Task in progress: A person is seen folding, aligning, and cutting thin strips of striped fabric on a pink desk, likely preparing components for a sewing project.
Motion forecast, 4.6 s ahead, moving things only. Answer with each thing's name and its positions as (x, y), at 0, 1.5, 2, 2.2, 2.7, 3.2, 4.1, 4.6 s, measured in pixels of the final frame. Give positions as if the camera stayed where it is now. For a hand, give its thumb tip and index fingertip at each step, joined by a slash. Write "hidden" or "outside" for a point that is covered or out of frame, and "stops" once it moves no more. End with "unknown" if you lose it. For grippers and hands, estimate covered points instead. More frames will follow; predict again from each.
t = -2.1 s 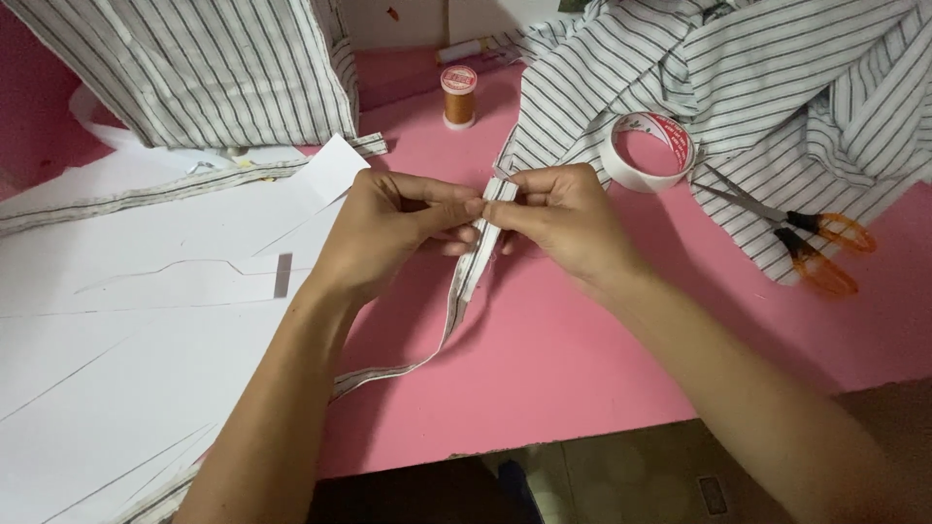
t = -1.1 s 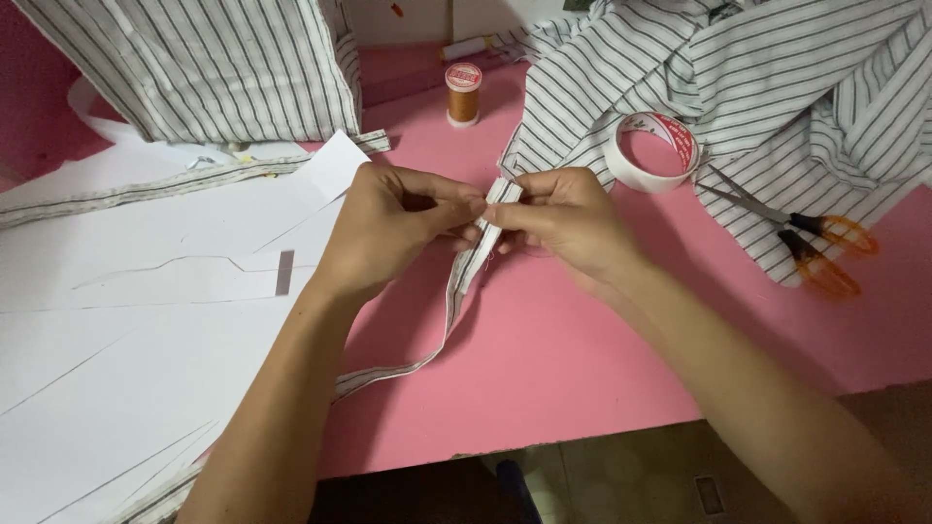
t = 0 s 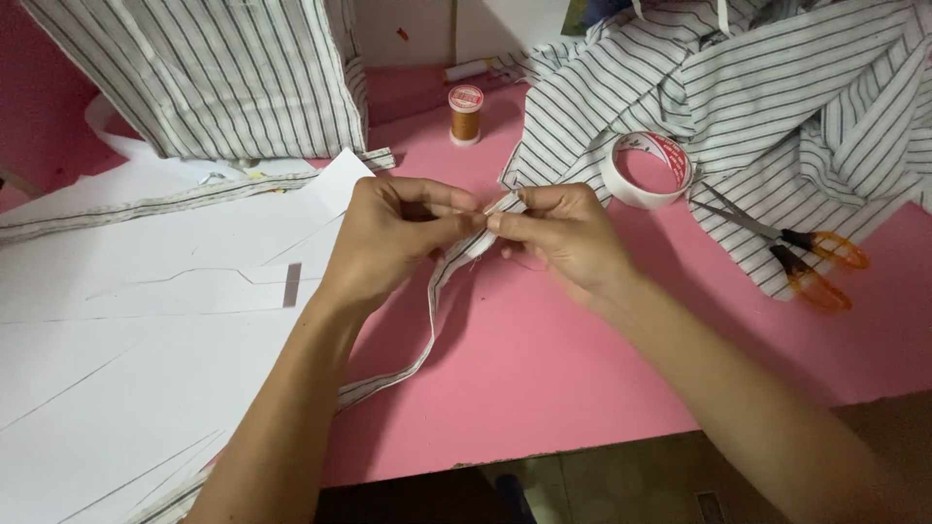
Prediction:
narrow striped fabric strip: (466, 252) (478, 235) (475, 244) (475, 253) (475, 262) (479, 264) (477, 244) (476, 244)
left hand: (480, 231)/(478, 208) (474, 211)/(484, 204) (480, 199)/(488, 202) (475, 211)/(484, 212) (482, 222)/(482, 214) (482, 235)/(482, 217) (481, 211)/(465, 192) (480, 208)/(462, 198)
right hand: (486, 223)/(488, 216) (488, 215)/(491, 210) (480, 216)/(488, 221) (476, 224)/(485, 223) (478, 231)/(485, 231) (479, 237)/(489, 237) (482, 218)/(478, 199) (480, 213)/(480, 201)

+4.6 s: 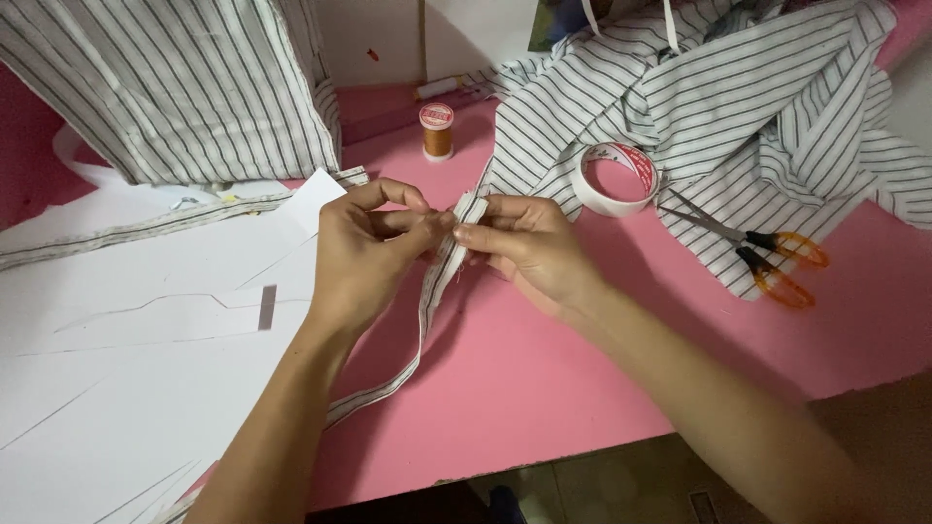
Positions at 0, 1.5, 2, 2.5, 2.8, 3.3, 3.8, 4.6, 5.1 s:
narrow striped fabric strip: (449, 259) (466, 250) (460, 261) (466, 232) (457, 219) (482, 201) (482, 203) (469, 209) (464, 208)
left hand: (450, 224)/(432, 215) (460, 247)/(466, 234) (458, 233)/(457, 221) (460, 232)/(462, 221) (451, 224)/(457, 211) (451, 215)/(461, 209) (456, 223)/(463, 213) (439, 215)/(448, 210) (436, 219)/(444, 217)
right hand: (452, 228)/(452, 216) (461, 234)/(461, 216) (462, 240)/(453, 195) (473, 219)/(471, 195) (471, 218)/(475, 201) (470, 219)/(470, 189) (468, 220)/(462, 167) (470, 225)/(462, 163) (473, 216)/(462, 178)

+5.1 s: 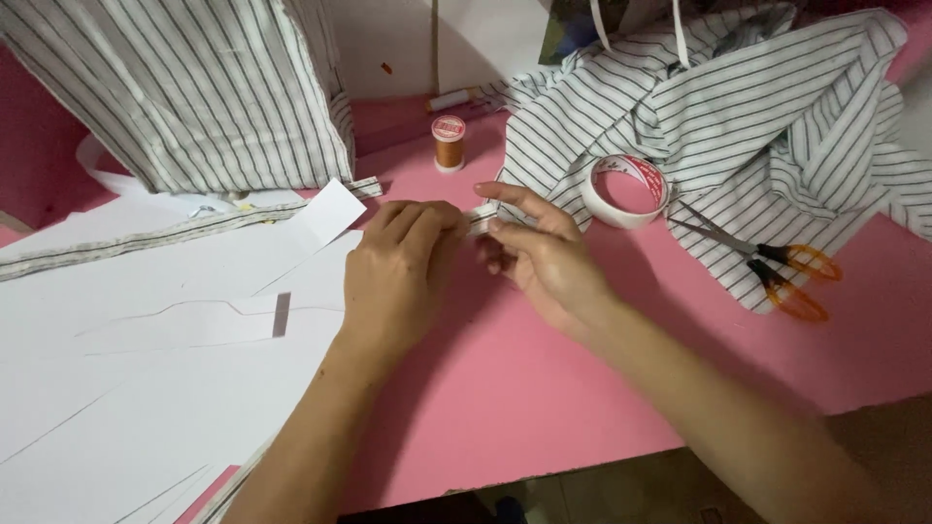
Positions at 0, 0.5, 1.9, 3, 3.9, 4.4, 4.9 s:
narrow striped fabric strip: (478, 218) (478, 219) (475, 229) (465, 249) (469, 240) (463, 239) (475, 229)
right hand: (487, 226)/(476, 189) (491, 219)/(485, 193) (494, 218)/(492, 204) (472, 229)/(469, 208) (480, 222)/(485, 206) (482, 221)/(522, 208) (488, 211)/(534, 206)

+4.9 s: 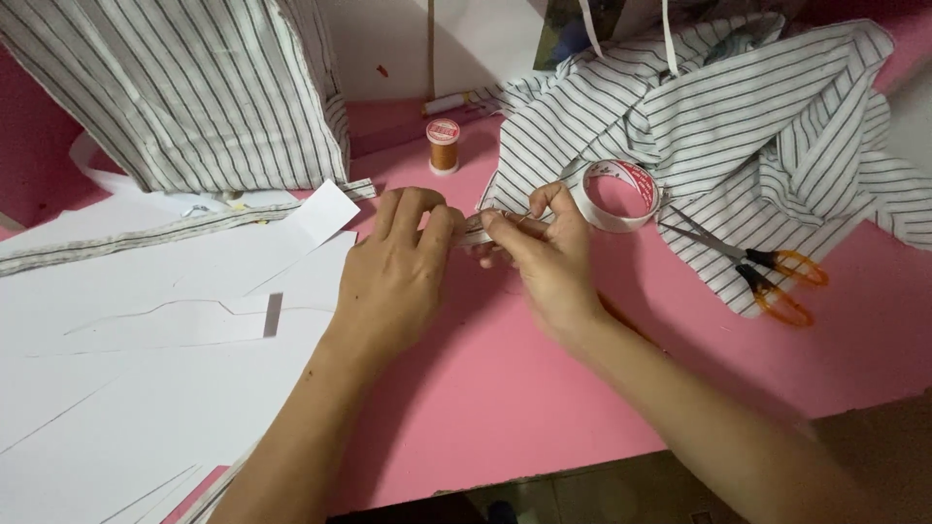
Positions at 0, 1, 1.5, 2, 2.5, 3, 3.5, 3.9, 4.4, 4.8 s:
narrow striped fabric strip: (472, 231) (478, 230) (485, 235) (486, 233) (487, 220) (489, 214) (486, 212) (479, 210) (466, 227) (468, 228)
left hand: (441, 230)/(449, 241) (449, 237)/(449, 247) (450, 247)/(455, 252) (454, 246)/(456, 251) (461, 240)/(458, 242) (463, 244)/(463, 240) (464, 246)/(464, 244) (457, 244)/(459, 238) (452, 224)/(454, 227) (457, 225)/(456, 226)
right hand: (485, 213)/(530, 209) (469, 212)/(504, 213) (474, 214)/(511, 217) (479, 208)/(496, 216) (473, 229)/(502, 199) (481, 229)/(506, 206) (475, 217)/(507, 204) (471, 222)/(494, 199) stops

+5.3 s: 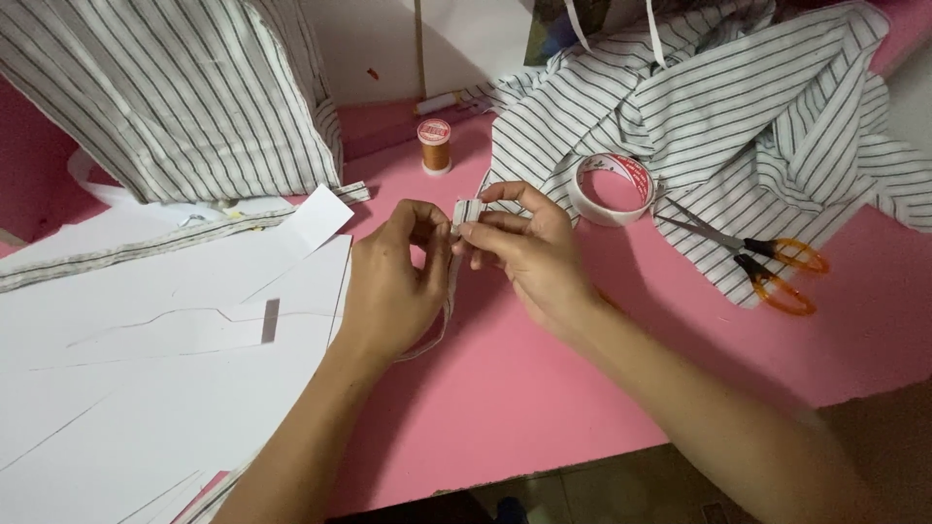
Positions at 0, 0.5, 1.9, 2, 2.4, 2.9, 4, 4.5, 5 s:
right hand: (462, 229)/(477, 198) (459, 232)/(476, 196) (463, 229)/(480, 197) (463, 229)/(478, 199) (463, 228)/(475, 202) (461, 235)/(463, 201) (461, 234)/(457, 199) (464, 234)/(458, 197) (463, 235)/(450, 201)

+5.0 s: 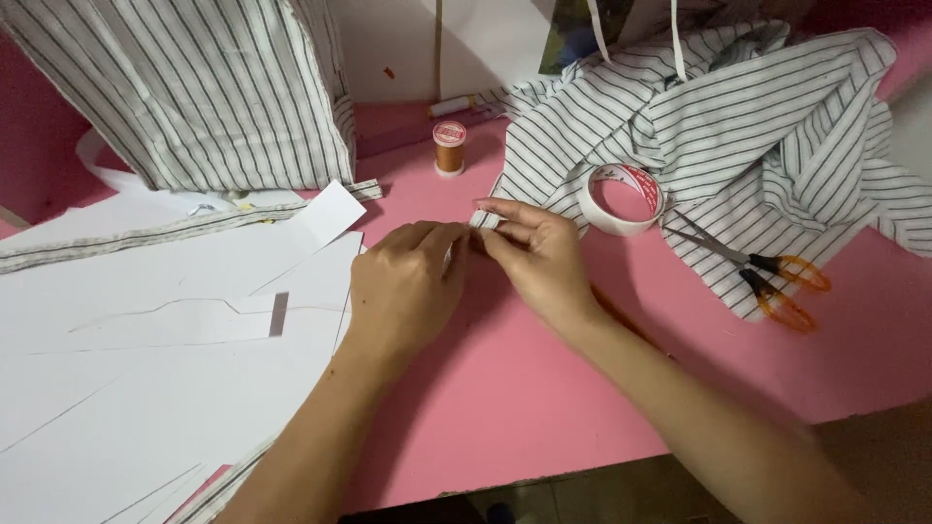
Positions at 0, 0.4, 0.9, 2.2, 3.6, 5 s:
right hand: (477, 237)/(466, 202) (478, 239)/(469, 203) (479, 236)/(473, 209) (481, 227)/(490, 198) (473, 238)/(468, 221) (489, 225)/(471, 208)

